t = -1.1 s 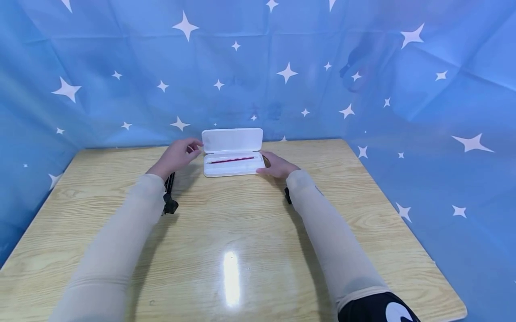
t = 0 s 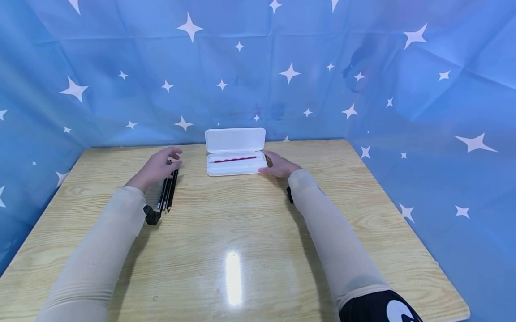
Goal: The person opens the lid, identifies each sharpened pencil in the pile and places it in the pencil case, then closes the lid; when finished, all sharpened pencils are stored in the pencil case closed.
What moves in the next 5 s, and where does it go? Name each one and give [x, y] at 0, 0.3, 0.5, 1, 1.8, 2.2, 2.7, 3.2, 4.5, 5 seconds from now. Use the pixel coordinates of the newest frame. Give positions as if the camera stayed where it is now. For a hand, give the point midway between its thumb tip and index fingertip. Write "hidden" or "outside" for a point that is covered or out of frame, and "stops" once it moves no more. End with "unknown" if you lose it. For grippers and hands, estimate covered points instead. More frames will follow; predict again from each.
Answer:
black pencil: [173, 189] [173, 189] [173, 189] [177, 188] [192, 189] [193, 191] [191, 188] [187, 177] [183, 160] [184, 156]
left hand: [188, 156] [189, 157] [189, 157] [194, 159] [204, 184] [202, 184] [201, 181] [197, 169] [193, 150] [192, 144]

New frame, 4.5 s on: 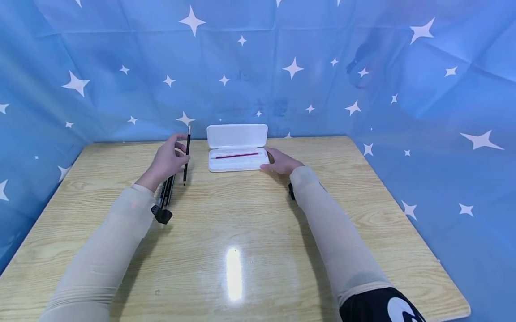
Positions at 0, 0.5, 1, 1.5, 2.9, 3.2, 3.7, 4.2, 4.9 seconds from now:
black pencil: [187, 156] [188, 150] [190, 147] [193, 141] [211, 135] [213, 137] [214, 138] [224, 141] [238, 148]
left hand: [194, 146] [194, 141] [196, 137] [199, 133] [216, 128] [219, 130] [219, 132] [231, 139] [242, 149]

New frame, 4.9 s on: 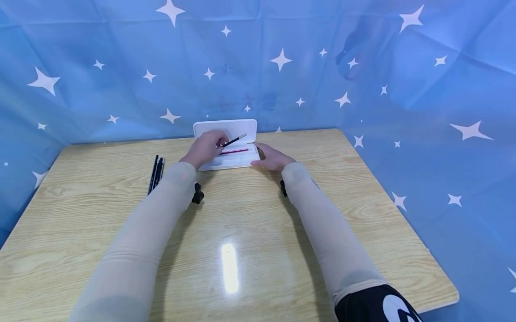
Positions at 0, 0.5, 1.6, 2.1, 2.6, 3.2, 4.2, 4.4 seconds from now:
black pencil: [227, 145] [225, 155] stops
black pencil: [161, 172] [161, 172] [161, 172] [161, 172] [157, 191] [163, 190] [166, 191] [167, 192]
left hand: [231, 146] [219, 144] [170, 151] [172, 153] [176, 156] [185, 161] [181, 181] [182, 181]

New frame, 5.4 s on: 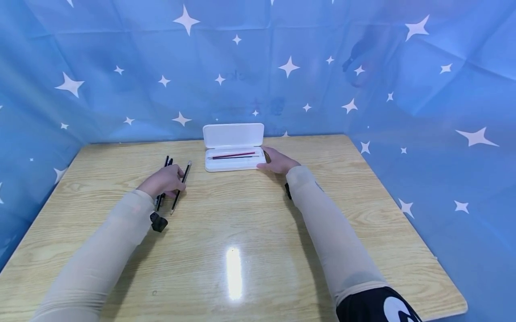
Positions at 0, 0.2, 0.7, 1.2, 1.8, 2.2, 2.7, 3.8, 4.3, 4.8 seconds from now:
black pencil: [181, 188] [181, 186] [185, 180] [185, 167] [186, 159] [187, 154] [187, 146] [198, 132] [202, 130] [203, 130]
left hand: [191, 182] [191, 181] [195, 173] [193, 160] [192, 149] [193, 145] [192, 139] [202, 125] [207, 124] [208, 125]

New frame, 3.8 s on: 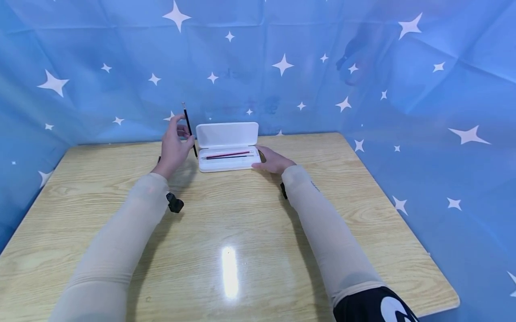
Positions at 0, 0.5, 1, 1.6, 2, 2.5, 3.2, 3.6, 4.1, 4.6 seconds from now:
black pencil: [190, 131] [195, 130] [196, 129] [197, 132] [202, 132] [212, 136] [228, 143] [228, 155] stops
left hand: [195, 125] [200, 124] [201, 125] [202, 127] [209, 129] [220, 134] [231, 146] [228, 148] [212, 134] [210, 125]

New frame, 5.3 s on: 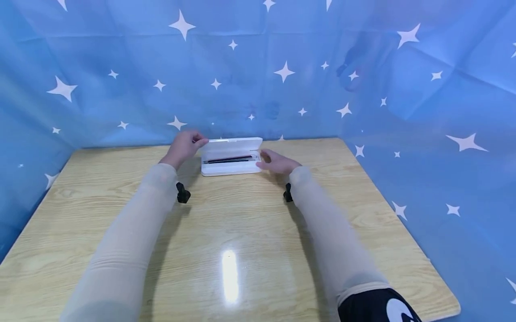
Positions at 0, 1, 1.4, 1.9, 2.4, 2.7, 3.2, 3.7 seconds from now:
left hand: [213, 142] [212, 148] [212, 155] [213, 156] [214, 159] stops
right hand: [266, 155] [262, 144] [262, 149] [260, 155] [259, 157] stops

